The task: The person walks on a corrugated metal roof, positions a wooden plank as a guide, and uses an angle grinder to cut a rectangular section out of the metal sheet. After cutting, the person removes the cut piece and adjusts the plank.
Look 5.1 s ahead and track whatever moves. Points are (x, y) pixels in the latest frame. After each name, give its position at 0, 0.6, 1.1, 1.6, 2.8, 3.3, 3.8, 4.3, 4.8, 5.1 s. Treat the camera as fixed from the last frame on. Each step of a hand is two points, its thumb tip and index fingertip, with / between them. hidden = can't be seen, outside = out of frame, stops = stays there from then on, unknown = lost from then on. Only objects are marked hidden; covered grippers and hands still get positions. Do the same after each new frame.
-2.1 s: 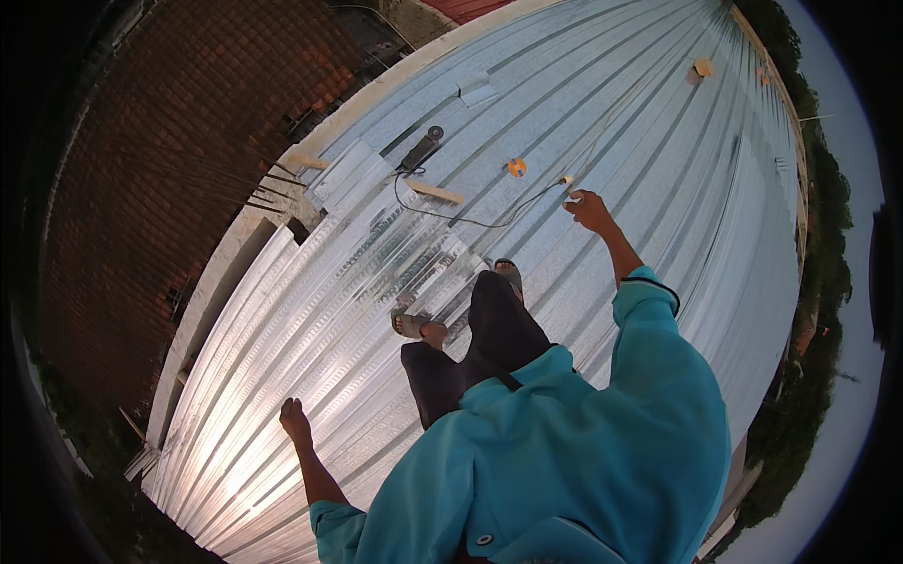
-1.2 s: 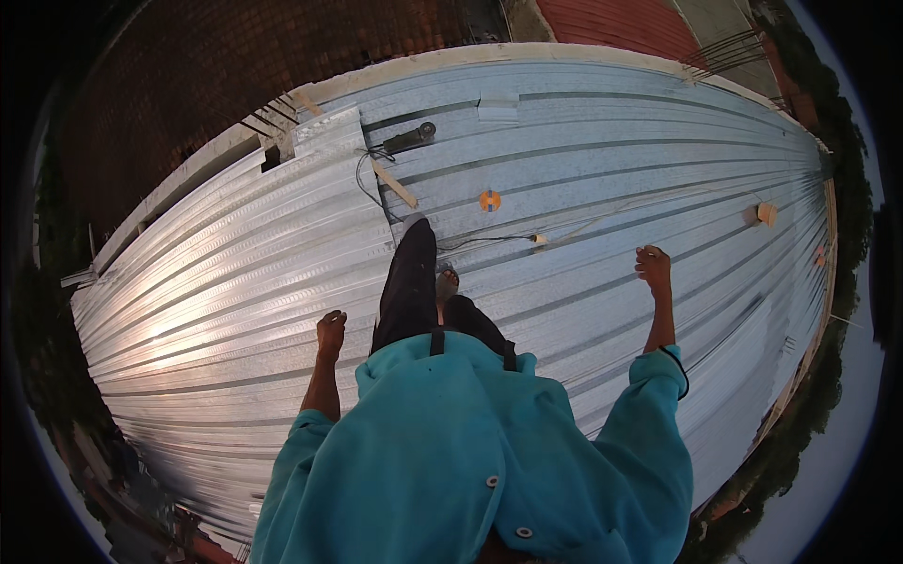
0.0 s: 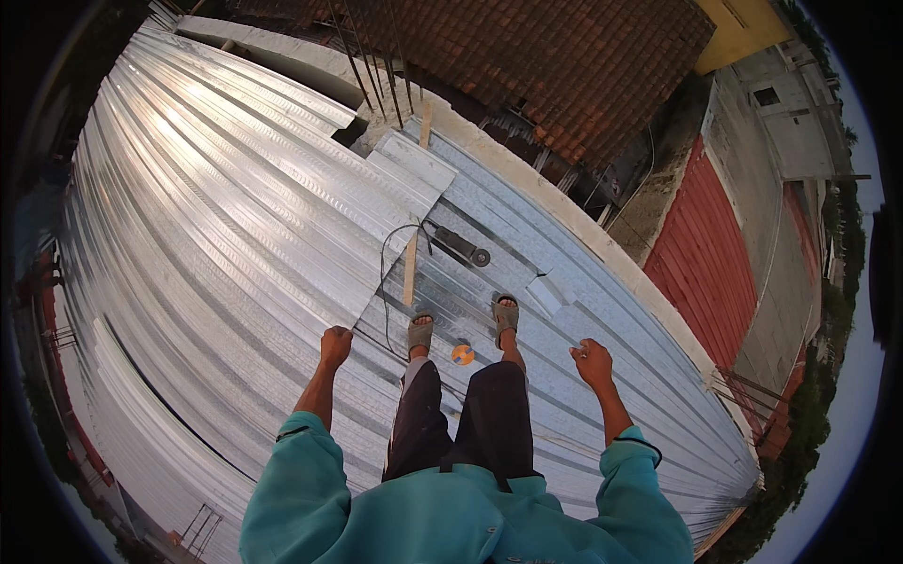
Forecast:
dark corded angle grinder: (459, 245) (459, 245) (459, 243) (455, 243) (559, 338) (549, 348) (552, 346) hidden hidden hidden
notched corrugated metal sheet: (254, 169) (254, 169) (254, 169) (254, 169) (254, 169) (254, 169) (254, 169) (254, 169) (254, 169) (331, 189)
left hand: (350, 331)/(348, 333) (387, 282)/(371, 275) (379, 260)/(364, 256) (384, 262)/(379, 260) (416, 286)/(396, 281) (396, 289)/(383, 295) (370, 295)/(378, 307) (361, 302)/(373, 304) (360, 292)/(371, 285) (363, 282)/(366, 274)
right hand: (571, 353)/(581, 345) (469, 251)/(476, 241) (453, 248)/(459, 231) (454, 252)/(453, 227) (552, 338)/(564, 317) (542, 350)/(553, 330) (548, 350)/(559, 332) (465, 277)/(474, 263) (413, 261)/(429, 243) (401, 252)/(418, 236)

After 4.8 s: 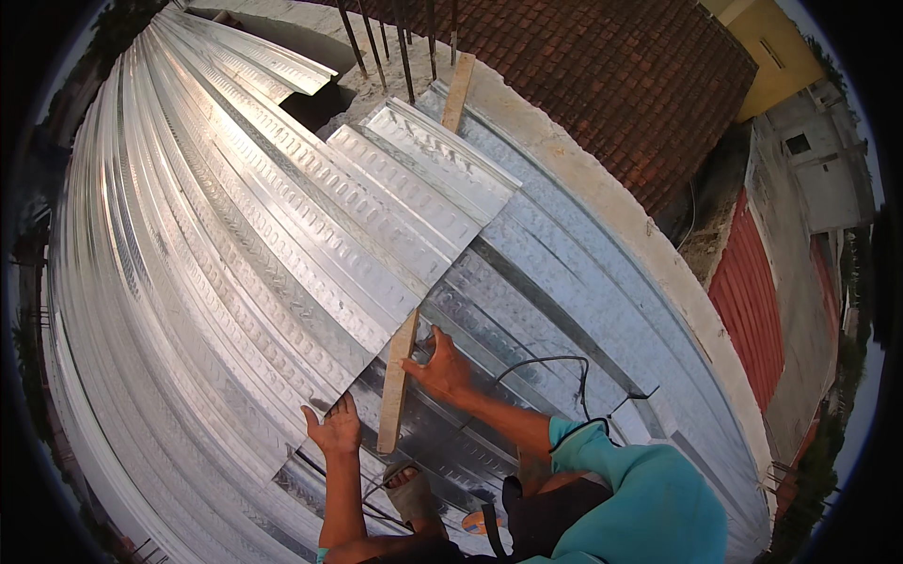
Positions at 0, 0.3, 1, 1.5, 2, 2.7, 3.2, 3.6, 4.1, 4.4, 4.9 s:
long wooden plank: (404, 345) (397, 338) (406, 319) (469, 263) (488, 271) (586, 268) (566, 260) (555, 259) (578, 264) (607, 256) (600, 268)
notched corrugated metal sheet: (289, 197) (262, 209) (251, 223) (247, 207) (249, 204) (245, 205) (247, 213) (253, 203) (259, 198) (259, 198) (253, 192)
left hand: (299, 404)/(324, 389) (305, 385)/(314, 371) (293, 389)/(303, 373) (294, 390)/(306, 373) (293, 388)/(305, 373) (299, 383)/(309, 369) (310, 379)/(319, 362) (339, 351)/(350, 336) (343, 407)/(370, 402) (304, 420)/(327, 411) (305, 409)/(313, 402)
right hand: (399, 364)/(436, 328) (376, 345)/(415, 312) (384, 370)/(417, 325) (466, 368)/(482, 339) (493, 368)/(493, 339) (588, 407)/(603, 372) (576, 394)/(603, 360) (567, 393)/(593, 361) (579, 393)/(607, 357) (594, 370)/(623, 339) (592, 391)/(619, 365)

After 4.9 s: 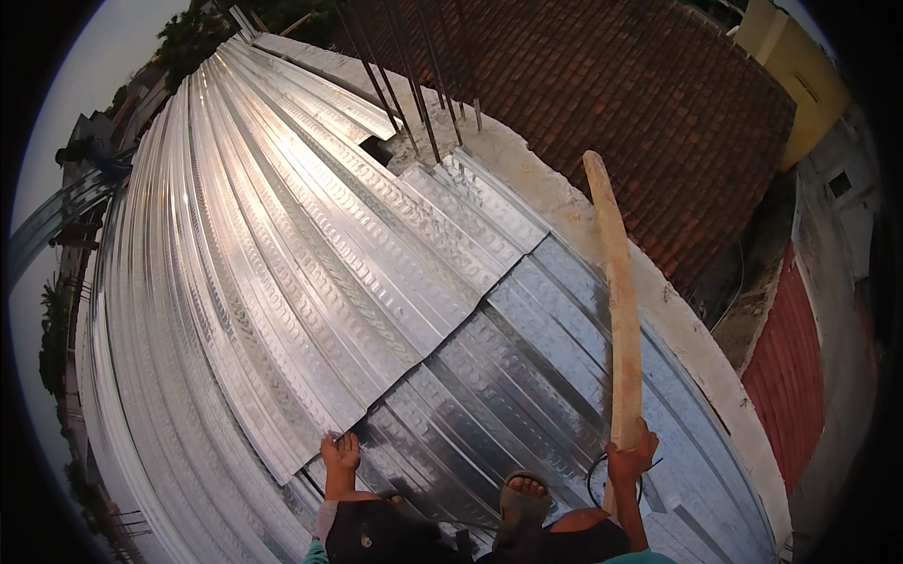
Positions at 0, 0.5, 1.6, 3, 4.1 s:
long wooden plank: (625, 321) (516, 294) (356, 399) (355, 502) (354, 482)
notched corrugated metal sheet: (313, 226) (321, 231) (313, 290) (313, 290) (301, 263)
left hand: (322, 434)/(332, 429) (327, 430)/(335, 427) (322, 451)/(348, 426) (304, 516)/(324, 515) (259, 437)/(277, 447)
right hand: (613, 447)/(641, 420) (581, 461)/(604, 433) (487, 453)/(470, 440) (501, 486)/(502, 477) (486, 280)/(501, 286)

